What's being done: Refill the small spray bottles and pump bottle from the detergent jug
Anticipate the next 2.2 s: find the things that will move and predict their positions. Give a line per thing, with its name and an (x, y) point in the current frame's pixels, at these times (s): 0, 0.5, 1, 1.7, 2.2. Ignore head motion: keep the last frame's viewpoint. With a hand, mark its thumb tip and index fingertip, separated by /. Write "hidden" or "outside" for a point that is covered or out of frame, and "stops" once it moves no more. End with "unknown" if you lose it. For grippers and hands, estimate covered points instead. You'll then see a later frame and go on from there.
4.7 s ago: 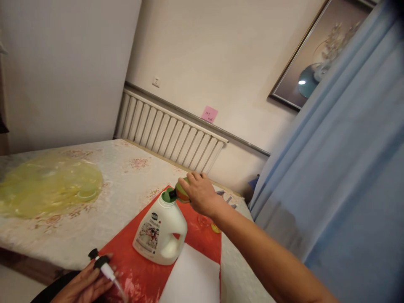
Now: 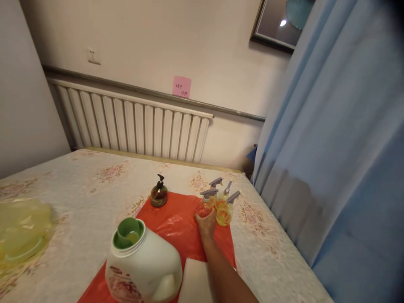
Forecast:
clear pink spray bottle: (205, 208) (204, 219) outside outside outside
right hand: (198, 214)/(211, 206) (197, 227)/(210, 209) outside/(198, 295) outside outside

